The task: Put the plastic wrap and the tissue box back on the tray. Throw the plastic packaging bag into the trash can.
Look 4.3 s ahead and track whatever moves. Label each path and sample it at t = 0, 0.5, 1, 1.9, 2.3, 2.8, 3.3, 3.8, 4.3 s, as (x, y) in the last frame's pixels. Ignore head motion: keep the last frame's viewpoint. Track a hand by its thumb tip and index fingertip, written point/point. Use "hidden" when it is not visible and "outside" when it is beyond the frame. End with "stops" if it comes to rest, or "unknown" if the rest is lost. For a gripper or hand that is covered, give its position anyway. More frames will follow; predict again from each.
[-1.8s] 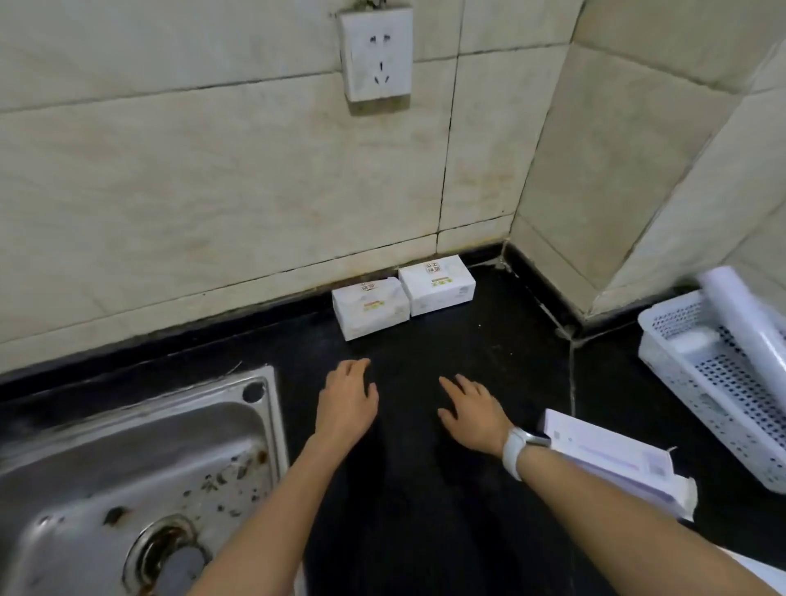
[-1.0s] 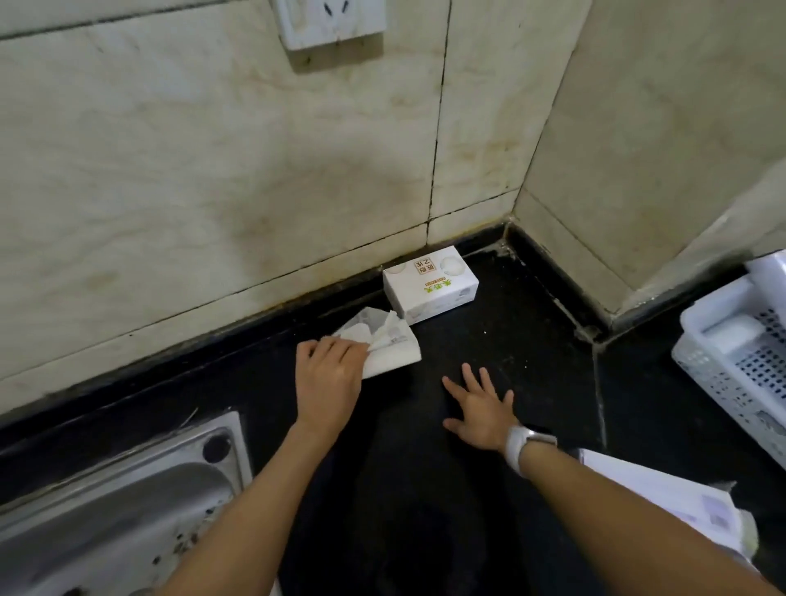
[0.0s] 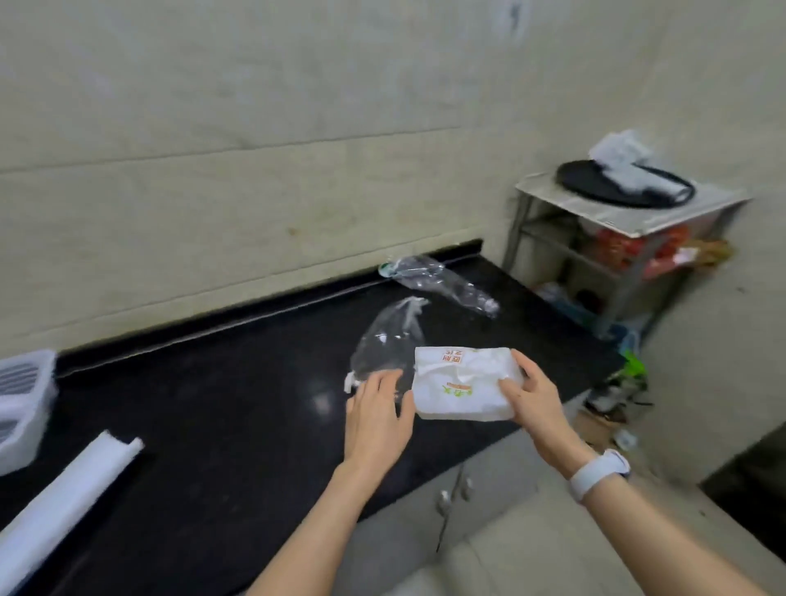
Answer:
soft white tissue pack: (465, 383) (680, 302) (657, 165) (593, 165) (622, 151) hidden hidden hidden hidden
clear plastic bag with white ends: (387, 345) (387, 345) (387, 345) (387, 345) (387, 345) (387, 345) (406, 336) (474, 370) outside
clear plastic bag with green labels: (440, 283) (440, 283) (440, 283) (440, 283) (440, 283) (440, 283) (463, 296) (492, 321) (723, 529)
left hand: (411, 391)/(404, 370) (611, 275)/(605, 262) (608, 185)/(594, 174) (587, 195)/(561, 184) (539, 194)/(526, 187) (426, 329)/(390, 311) (413, 324)/(411, 325) (451, 376)/(438, 360) outside
right hand: (505, 381)/(513, 350) (722, 301)/(733, 287) (681, 161)/(686, 153) (606, 167)/(605, 154) (560, 168)/(546, 169) (459, 310)/(436, 283) (453, 302)/(443, 294) (470, 322)/(471, 312) (662, 575)/outside

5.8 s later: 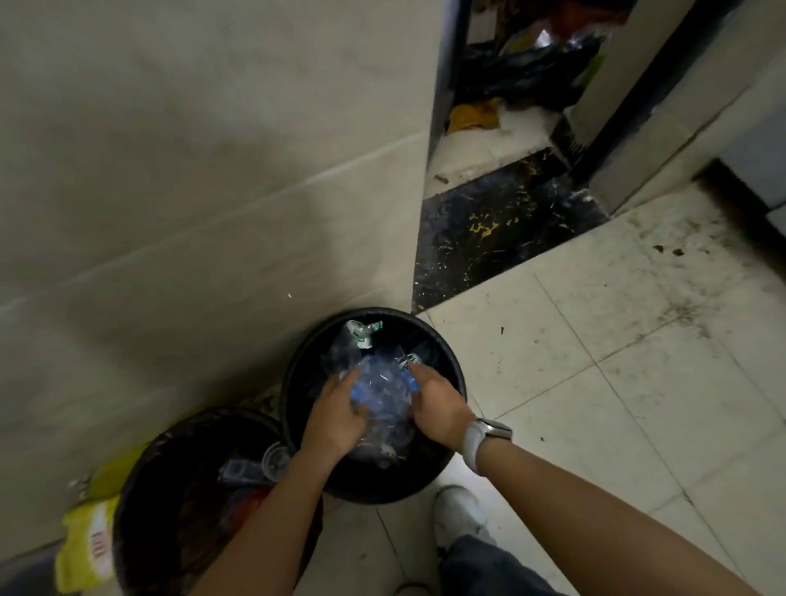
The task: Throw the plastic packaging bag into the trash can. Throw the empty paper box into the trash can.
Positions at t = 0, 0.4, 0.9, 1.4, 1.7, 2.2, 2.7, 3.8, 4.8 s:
clear plastic bag with white ends: (362, 381) (468, 512) hidden hidden hidden hidden hidden hidden hidden
clear plastic bag with green labels: (395, 396) outside hidden hidden hidden hidden hidden hidden hidden
left hand: (366, 406)/(360, 367) outside unknown
right hand: (413, 398)/(409, 363) outside unknown

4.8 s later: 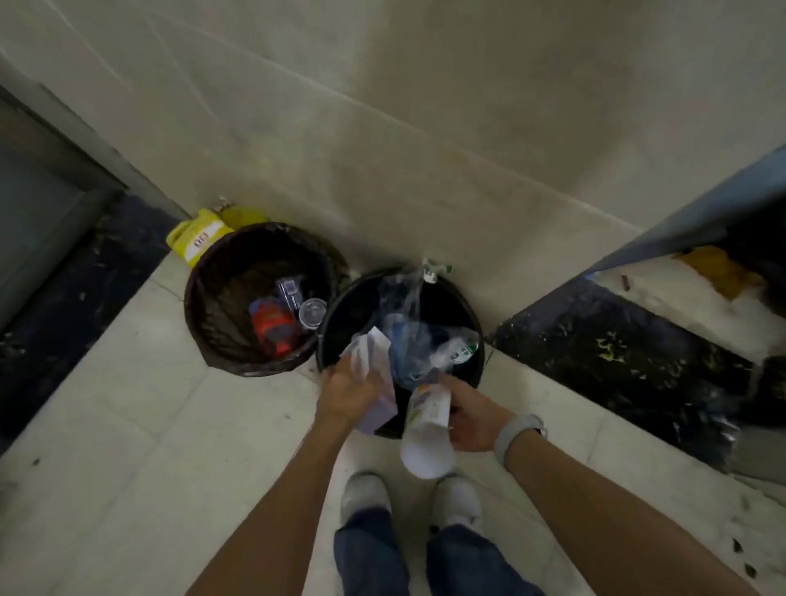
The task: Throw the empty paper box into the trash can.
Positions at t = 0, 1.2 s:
long curled printed paper sleeve: (429, 428) (380, 346)
left hand: (372, 371)/(355, 358) (353, 324)/(340, 294)
right hand: (432, 376)/(423, 405) (422, 302)/(416, 285)

